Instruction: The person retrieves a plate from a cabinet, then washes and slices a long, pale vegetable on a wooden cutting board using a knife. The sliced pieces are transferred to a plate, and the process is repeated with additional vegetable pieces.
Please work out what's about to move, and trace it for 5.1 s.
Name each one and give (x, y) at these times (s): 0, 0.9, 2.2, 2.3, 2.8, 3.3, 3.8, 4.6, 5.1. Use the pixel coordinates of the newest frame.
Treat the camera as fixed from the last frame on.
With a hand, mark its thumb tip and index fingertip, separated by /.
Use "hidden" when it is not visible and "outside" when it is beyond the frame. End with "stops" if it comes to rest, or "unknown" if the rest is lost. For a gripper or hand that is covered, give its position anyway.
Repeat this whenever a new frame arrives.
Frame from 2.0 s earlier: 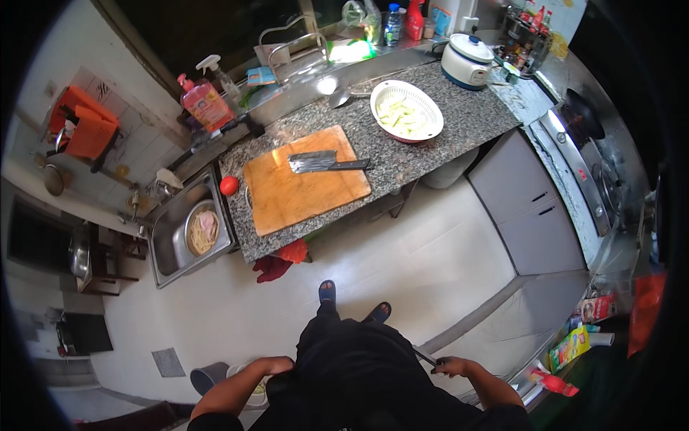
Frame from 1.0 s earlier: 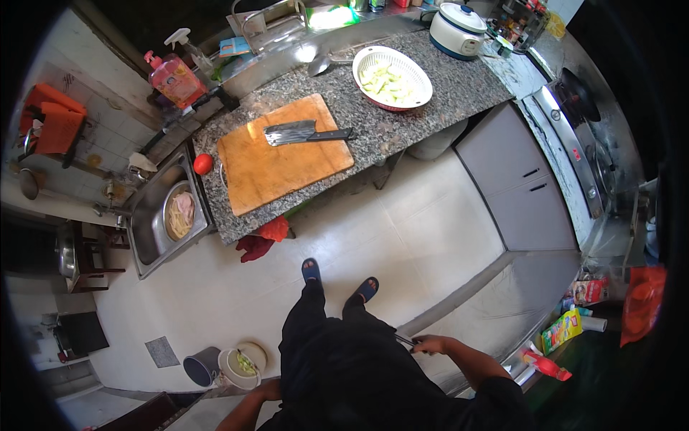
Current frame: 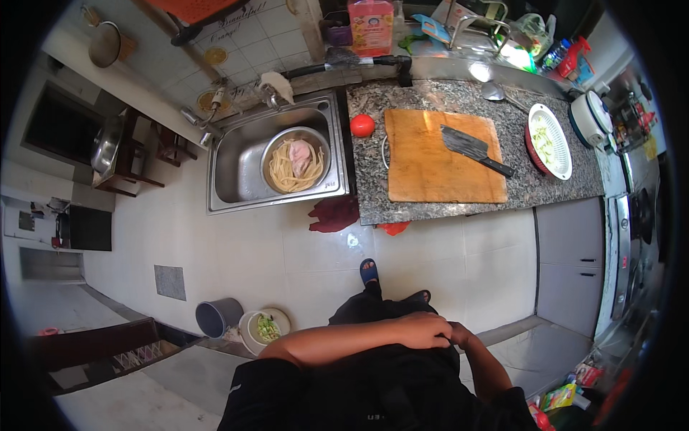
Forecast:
left hand: (444, 345)/(443, 338) (303, 302)/(300, 307) (168, 200)/(171, 207) (170, 191)/(172, 196) (178, 114)/(180, 120) (186, 71)/(186, 76) (186, 36)/(187, 39) outside outside
right hand: (439, 335)/(439, 329) (376, 269)/(380, 265) (148, 142)/(153, 141) (162, 127)/(167, 126) (220, 91)/(224, 94) (213, 18)/(218, 18) outside outside outside

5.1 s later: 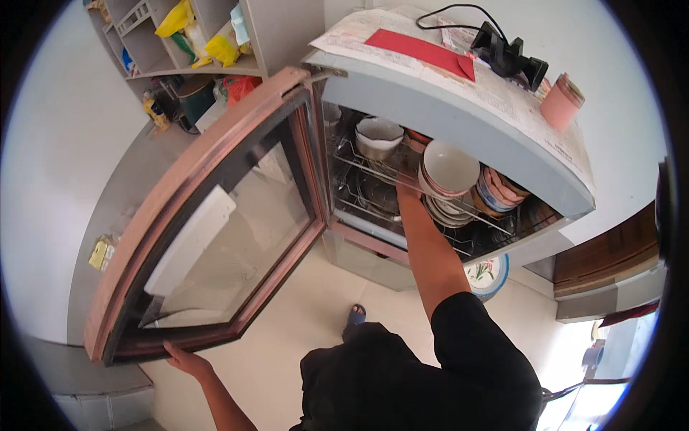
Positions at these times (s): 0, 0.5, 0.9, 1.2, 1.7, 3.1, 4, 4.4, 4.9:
pink-framed glass cabinet door: (215, 232) (231, 219) (234, 220) (232, 215) (228, 210) (347, 256) hidden hidden hidden
stacked white plates with leaf pattern: hidden hidden hidden hidden hidden (491, 423) (590, 390) (614, 371) (622, 360)
left hand: (162, 343)/(158, 336) (148, 310)/(150, 308) (144, 305)/(143, 300) (143, 304)/(144, 301) (145, 299)/(143, 296) (408, 323)/(375, 311) (542, 312)/(536, 309) (609, 355)/(603, 358) (613, 356)/(610, 357)
right hand: (402, 159)/(410, 153) (412, 168)/(422, 162) (418, 158)/(429, 154) (422, 156)/(426, 151) (414, 159)/(422, 155) outside/(482, 423) (570, 404)/(569, 404) (598, 384)/(597, 384) (609, 374)/(608, 375)

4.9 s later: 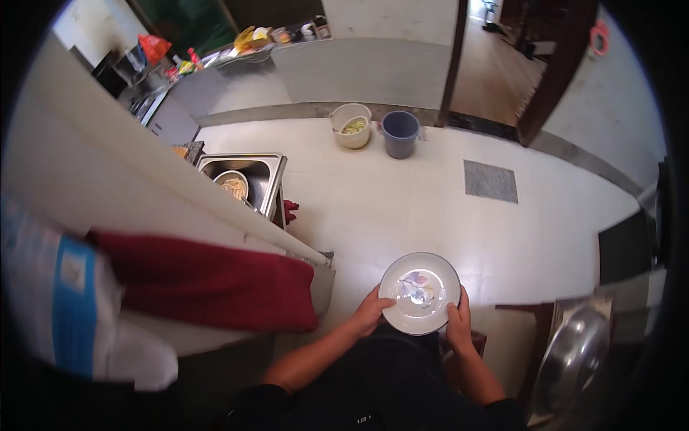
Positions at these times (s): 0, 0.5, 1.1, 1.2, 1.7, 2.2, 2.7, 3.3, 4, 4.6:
stacked white plates with leaf pattern: (419, 293) (352, 116) (253, 94) (237, 100) (170, 156) (143, 199) stops
piece of raw pork: hidden (223, 206) (223, 206) (223, 206) (223, 206) (223, 206) (223, 206) (223, 206) (223, 206) (237, 222)
left hand: (393, 300)/(396, 284) (348, 156)/(347, 153) (264, 117)/(261, 122) (248, 121)/(245, 127) (185, 168)/(184, 177) (157, 206)/(159, 216) (156, 212)/(160, 218) (195, 121)/(202, 120) (239, 101)/(242, 101) (241, 219)/(250, 225)
right hand: (451, 303)/(455, 282) (378, 126)/(378, 122) (289, 88)/(291, 96) (281, 91)/(283, 99) (213, 109)/(216, 113) (200, 132)/(203, 134) (184, 138)/(187, 141) (169, 142)/(171, 147) (156, 164)/(157, 169) (175, 143)/(176, 146)

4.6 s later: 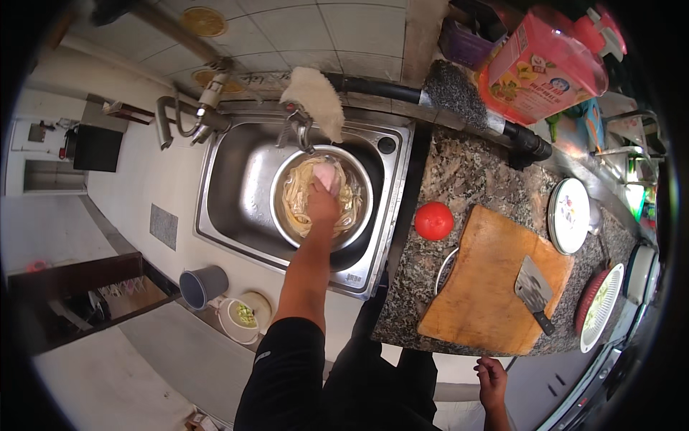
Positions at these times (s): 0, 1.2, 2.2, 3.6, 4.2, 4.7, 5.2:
piece of raw pork: (325, 178) (309, 212) (296, 207) (338, 177) (325, 191) stops
bunch of long pale strips: hidden hidden hidden hidden hidden (326, 224) (298, 186)
left hand: (334, 190)/(311, 176) (314, 215)/(311, 197) (294, 233)/(312, 202) (326, 193)/(331, 174) (343, 213)/(342, 207) (334, 219)/(332, 205) (292, 204)/(305, 178)
right hand: (480, 368)/(481, 362) (419, 322)/(423, 304) (341, 195)/(339, 184) (355, 302)/(356, 292) (363, 332)/(366, 321) (365, 331)/(369, 321) (390, 344)/(393, 332)

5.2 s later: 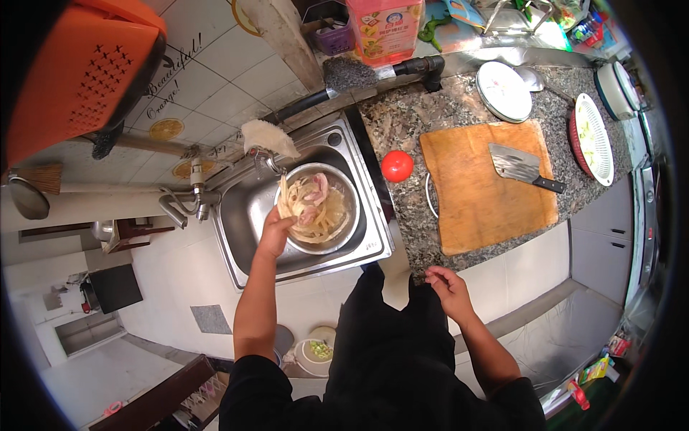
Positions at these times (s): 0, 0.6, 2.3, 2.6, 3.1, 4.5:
cleaver with black handle: (522, 167) (522, 167) (567, 182) (567, 193) (575, 196) (566, 185)
bunch of long pale strips: (293, 205) (430, 161) (482, 182) (479, 176) (493, 169) (480, 179)
left hand: (296, 219)/(295, 197) (422, 193)/(429, 160) (474, 218)/(471, 202) (495, 188)/(489, 183) (516, 167)/(514, 159) (502, 191)/(494, 173)
right hand: (431, 280)/(429, 270) (530, 224)/(535, 209) (572, 231)/(571, 227) (567, 241)/(566, 237) (570, 244)/(569, 242) (562, 229)/(559, 225)

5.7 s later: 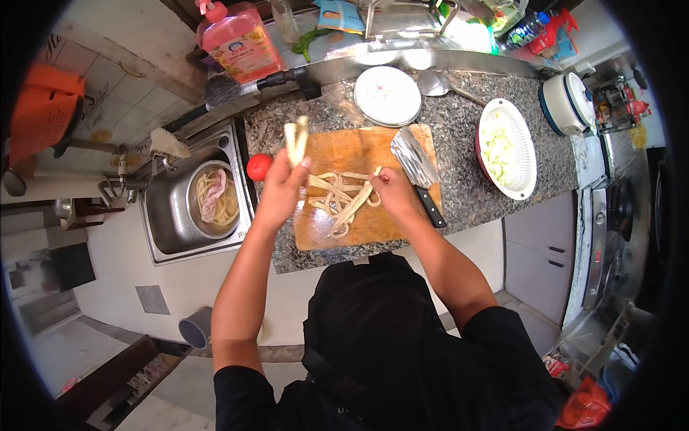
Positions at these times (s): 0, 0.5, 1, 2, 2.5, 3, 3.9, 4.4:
bunch of long pale strips: (323, 183) (307, 162) (271, 134) (265, 65) (259, 40) (254, 19) (375, 155) (382, 158)
left hand: (308, 159)/(308, 159) (303, 143)/(310, 142) (241, 103)/(260, 98) outside unknown
right hand: (368, 178)/(370, 183) (339, 138)/(335, 135) (323, 203)/(330, 193) (363, 196)/(360, 183) (349, 187)/(352, 168) (369, 198)/(369, 191) (383, 146)/(381, 138) (395, 147)/(393, 148)

